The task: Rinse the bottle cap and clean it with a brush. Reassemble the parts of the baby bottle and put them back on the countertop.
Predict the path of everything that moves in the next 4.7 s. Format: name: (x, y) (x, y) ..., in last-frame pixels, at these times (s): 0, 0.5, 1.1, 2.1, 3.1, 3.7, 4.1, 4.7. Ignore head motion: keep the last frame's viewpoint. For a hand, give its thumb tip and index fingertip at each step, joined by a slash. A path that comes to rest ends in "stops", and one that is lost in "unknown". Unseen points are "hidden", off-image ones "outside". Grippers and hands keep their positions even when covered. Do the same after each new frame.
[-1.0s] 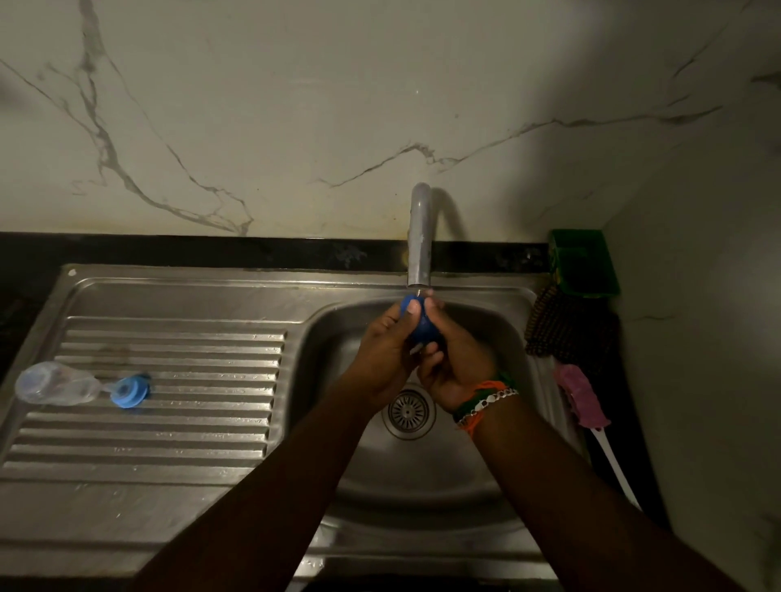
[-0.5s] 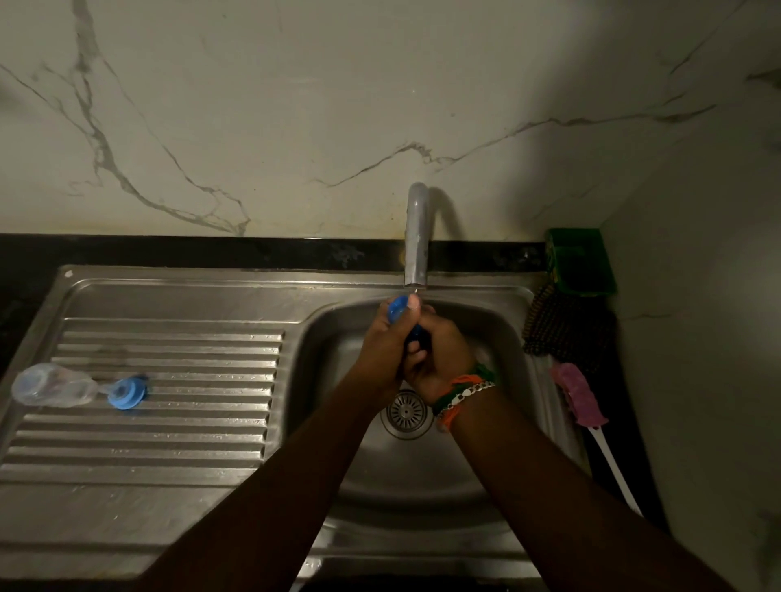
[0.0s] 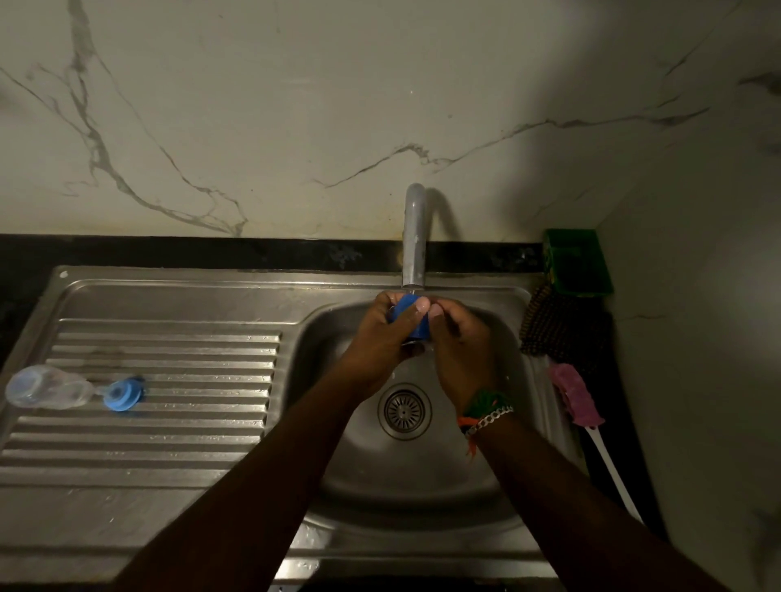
blue bottle cap: (411, 317) (405, 324) (419, 328) (401, 303) (389, 393) (157, 392) (145, 394) (152, 396)
clear baby bottle: (48, 388) (48, 388) (48, 388) (48, 388) (48, 388) (48, 388) (48, 388) (26, 378)
blue ring with nipple: (121, 394) (121, 394) (121, 394) (121, 394) (121, 394) (121, 394) (121, 394) (109, 383)
left hand: (421, 305)/(419, 300) (401, 298)/(419, 298) (414, 299)/(425, 305) (387, 280)/(418, 299) (211, 465)/(182, 435) (61, 470)/(15, 448) (40, 455)/(7, 441) (35, 384)/outside
right hand: (436, 307)/(428, 301) (413, 300)/(417, 299) (425, 298)/(426, 298) (420, 271)/(407, 256) (368, 409)/(375, 380) (148, 411)/(144, 381) (119, 416)/(117, 376) (99, 383)/(97, 378)

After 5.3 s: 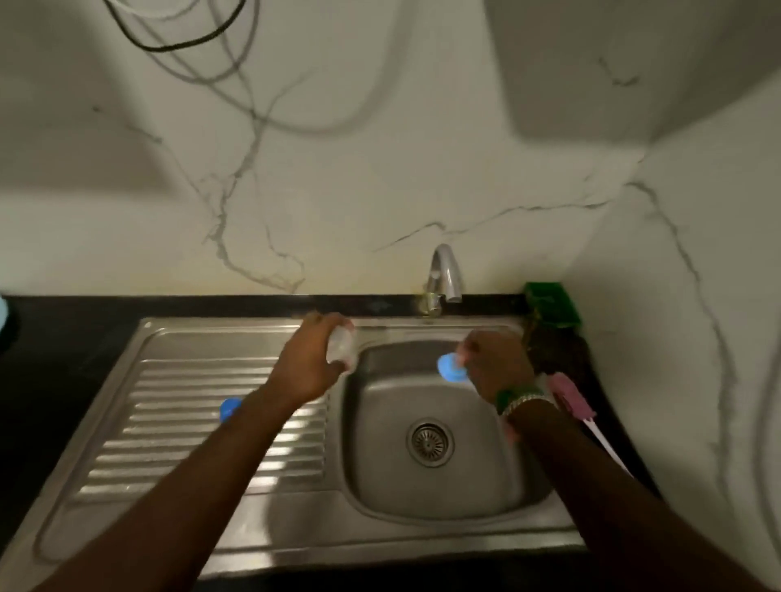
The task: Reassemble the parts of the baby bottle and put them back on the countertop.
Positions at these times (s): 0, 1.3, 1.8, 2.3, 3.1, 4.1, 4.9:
blue bottle cap: (232, 410) (232, 410) (232, 410) (232, 410) (227, 422) (448, 350) (433, 344)
clear baby bottle: (342, 347) (409, 340) (407, 346) (366, 341) (137, 408) (390, 357) (385, 361)
blue ring with nipple: (453, 367) (454, 343) (451, 348) (407, 340) (169, 386) (423, 351) (413, 348)
left hand: (366, 348)/(355, 326) (412, 353)/(398, 315) (405, 351)/(390, 318) (364, 350)/(353, 318) (111, 409)/(115, 396) (385, 351)/(384, 338) (375, 348)/(385, 346)
right hand: (458, 358)/(457, 360) (468, 313)/(467, 358) (447, 310)/(434, 337) (399, 326)/(407, 334) (235, 426)/(214, 418) (445, 368)/(449, 332) (445, 314)/(433, 336)

